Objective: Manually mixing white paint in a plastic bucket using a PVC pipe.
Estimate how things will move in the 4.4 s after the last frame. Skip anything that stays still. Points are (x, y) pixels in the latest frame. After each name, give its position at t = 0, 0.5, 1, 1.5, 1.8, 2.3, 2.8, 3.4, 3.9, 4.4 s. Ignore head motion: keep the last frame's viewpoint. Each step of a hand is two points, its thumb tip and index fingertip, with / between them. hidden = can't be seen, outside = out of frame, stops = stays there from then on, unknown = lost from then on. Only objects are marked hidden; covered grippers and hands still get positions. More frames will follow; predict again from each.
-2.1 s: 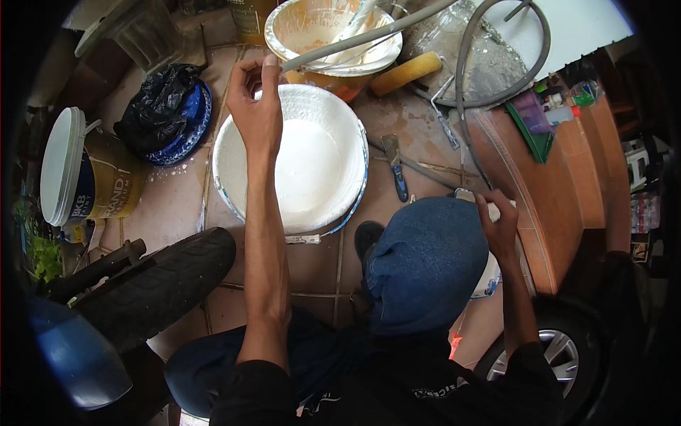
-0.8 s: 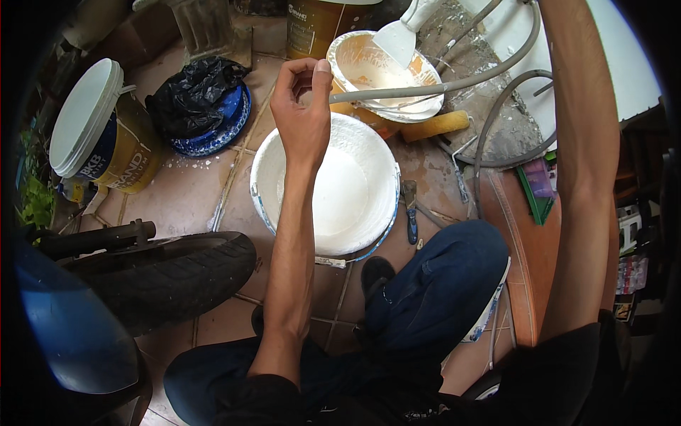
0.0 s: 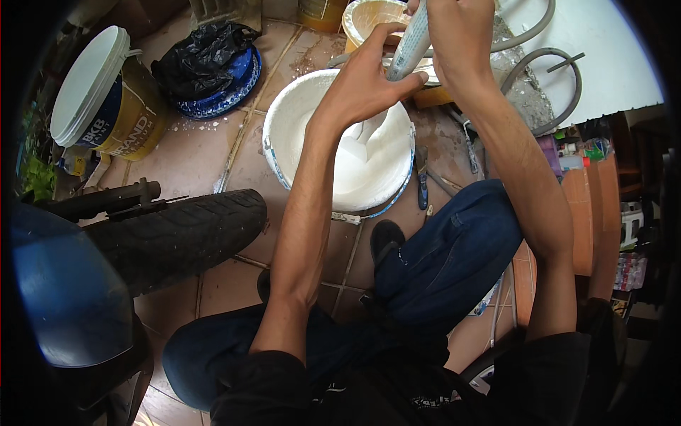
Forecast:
white PVC stirring pipe: (405, 55) (405, 46) (389, 54) (367, 63) (374, 54) (375, 52) (370, 63) (373, 60) (374, 68) (369, 60)
left hand: (422, 77)/(404, 29) (429, 60)/(416, 39) (408, 63)/(400, 63) (381, 75)/(374, 78) (397, 61)/(388, 58) (399, 60)/(390, 56) (382, 76)/(374, 85) (403, 59)/(393, 54) (401, 69)/(393, 68) (381, 79)/(373, 80)
right hand: outside outside outside/(387, 13) outside/(372, 19) outside/(386, 10) outside/(382, 5) outside/(374, 19) outside/(376, 11) outside/(367, 14) outside/(376, 12)

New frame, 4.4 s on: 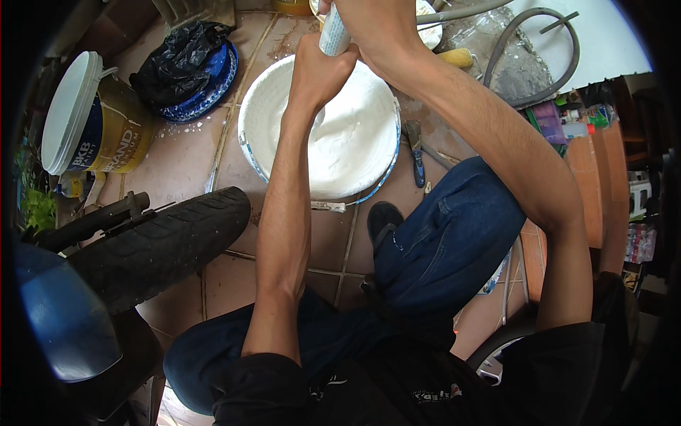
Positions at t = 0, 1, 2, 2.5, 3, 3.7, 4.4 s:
white PVC stirring pipe: (333, 36) (333, 33) (338, 35) (339, 39) (349, 20) (340, 32) (337, 33)
left hand: (354, 54)/(346, 57) (348, 52)/(342, 58) (371, 34)/(365, 30) (361, 57)/(353, 62) (381, 27)/(365, 19) (355, 47)/(346, 52) (379, 31)/(367, 24)

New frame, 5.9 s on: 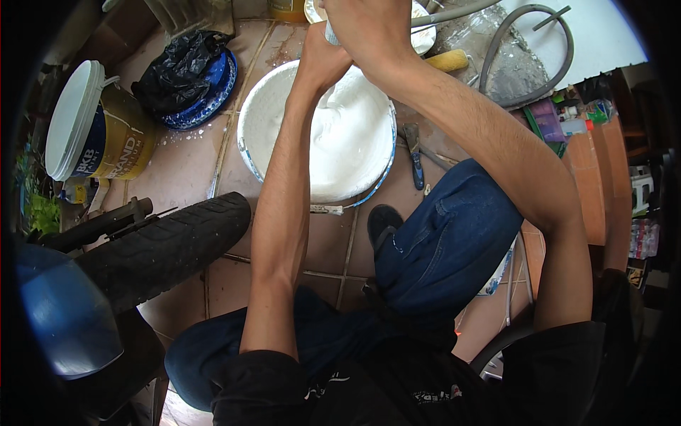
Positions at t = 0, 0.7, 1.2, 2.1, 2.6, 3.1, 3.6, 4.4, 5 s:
white PVC stirring pipe: (332, 34) (331, 50) (330, 41) (335, 30) (325, 42) (323, 41) (326, 49) (338, 50) (320, 39)
left hand: (369, 38)/(358, 30) (357, 55)/(353, 56) (372, 34)/(360, 28) (357, 36)/(351, 32) (367, 37)/(356, 29) (345, 54)/(340, 60) (366, 38)/(355, 37) (363, 61)/(359, 67) (348, 44)/(340, 42)
right hand: outside outside outside outside outside outside outside outside/(313, 7) outside

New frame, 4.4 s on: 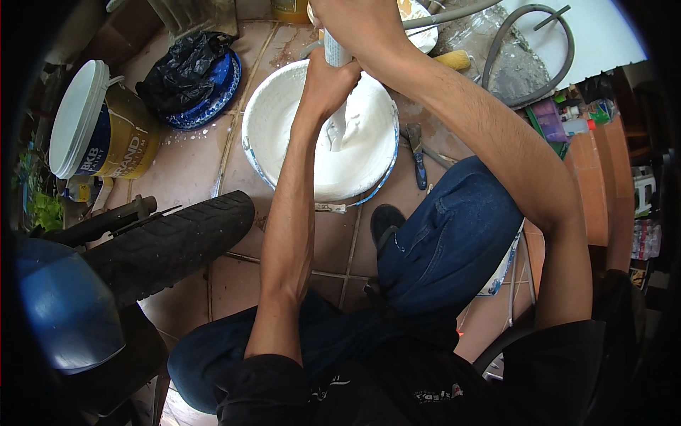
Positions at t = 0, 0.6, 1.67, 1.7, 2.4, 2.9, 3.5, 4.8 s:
white PVC stirring pipe: (336, 52) (319, 41) (325, 56) (326, 54) (337, 47) (327, 36) (324, 55) (342, 51)
left hand: (361, 62)/(358, 68) (346, 46)/(339, 44) (359, 48)/(351, 46) (360, 47)/(351, 45) (367, 44)/(360, 38) (346, 44)/(341, 43) (364, 46)/(352, 38) (375, 65)/(370, 57)
right hand: outside/(311, 11) outside outside outside outside outside outside/(281, 1) outside

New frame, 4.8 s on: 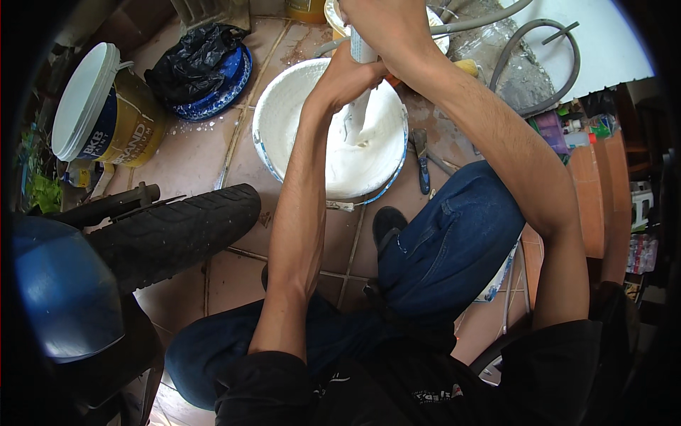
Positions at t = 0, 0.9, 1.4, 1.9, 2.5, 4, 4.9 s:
white PVC stirring pipe: (363, 51) (365, 44) (358, 44) (359, 39) (356, 55) (351, 56) (348, 56)
left hand: (392, 68)/(387, 60) (396, 48)/(390, 34) (379, 75)/(371, 69) (383, 50)/(375, 44) (376, 82)/(361, 89) (379, 87)/(364, 79) (380, 58)/(372, 49)
right hand: outside outside outside outside outside outside outside/(321, 3)

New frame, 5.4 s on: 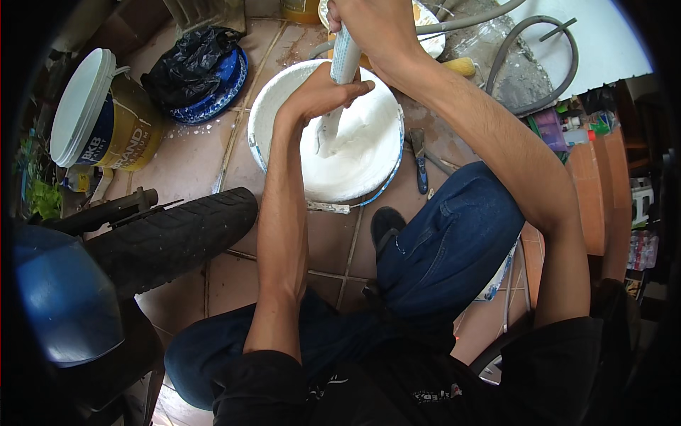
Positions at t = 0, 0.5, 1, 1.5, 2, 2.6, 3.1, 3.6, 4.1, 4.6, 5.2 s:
white PVC stirring pipe: (344, 61) (353, 44) (353, 65) (344, 44) (346, 47) (350, 63) (340, 55) (349, 65) (334, 53) (345, 55) (343, 62)
left hand: (372, 88)/(360, 91) (371, 49)/(363, 47) (389, 85)/(380, 84) (367, 55)/(357, 54) (369, 56)/(361, 50) (383, 90)/(370, 85) (366, 56)/(360, 51) (380, 96)/(367, 86) (355, 79)/(344, 76) (368, 56)/(356, 45) (367, 101)/(354, 93)
right hand: outside/(325, 5) outside outside outside outside outside/(324, 5) (289, 7)/outside outside/(317, 5) outside outside outside/(328, 3)

